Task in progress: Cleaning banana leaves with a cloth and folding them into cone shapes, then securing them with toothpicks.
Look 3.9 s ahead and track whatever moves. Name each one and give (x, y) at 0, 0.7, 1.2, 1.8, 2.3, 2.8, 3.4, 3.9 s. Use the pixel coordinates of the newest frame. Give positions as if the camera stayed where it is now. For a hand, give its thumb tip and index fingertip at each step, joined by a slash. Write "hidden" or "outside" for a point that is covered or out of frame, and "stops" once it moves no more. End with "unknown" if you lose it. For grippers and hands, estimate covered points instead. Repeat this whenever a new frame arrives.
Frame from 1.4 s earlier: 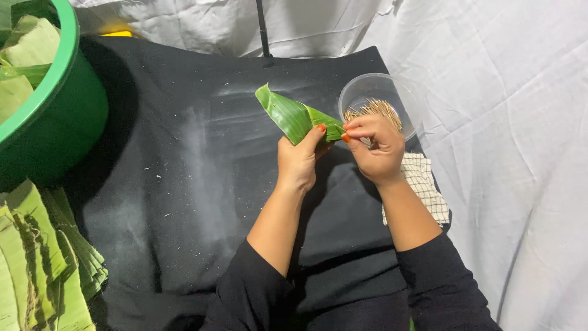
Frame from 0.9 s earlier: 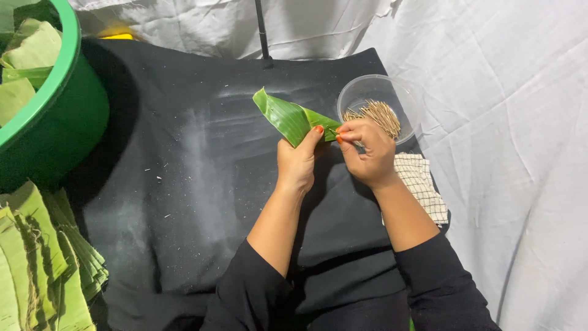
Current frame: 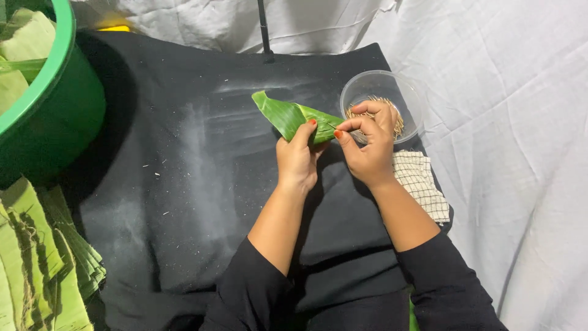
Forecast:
green banana leaf cone: (296, 120) (300, 121) (303, 120) (321, 108) (332, 110) (329, 109) (311, 104) (370, 137)
left hand: (315, 118)/(310, 119) (320, 120)/(313, 120) (326, 125)/(320, 123) (333, 127)/(324, 112) (343, 140)/(324, 113) (335, 138)/(329, 125) (351, 151)/(329, 116) (382, 186)/(365, 146)
right hand: (334, 127)/(341, 131) (333, 126)/(341, 131) (335, 127)/(340, 133) (357, 122)/(362, 114) (373, 110)/(371, 107) (361, 128)/(368, 110) (362, 156)/(359, 121) (351, 166)/(370, 92)

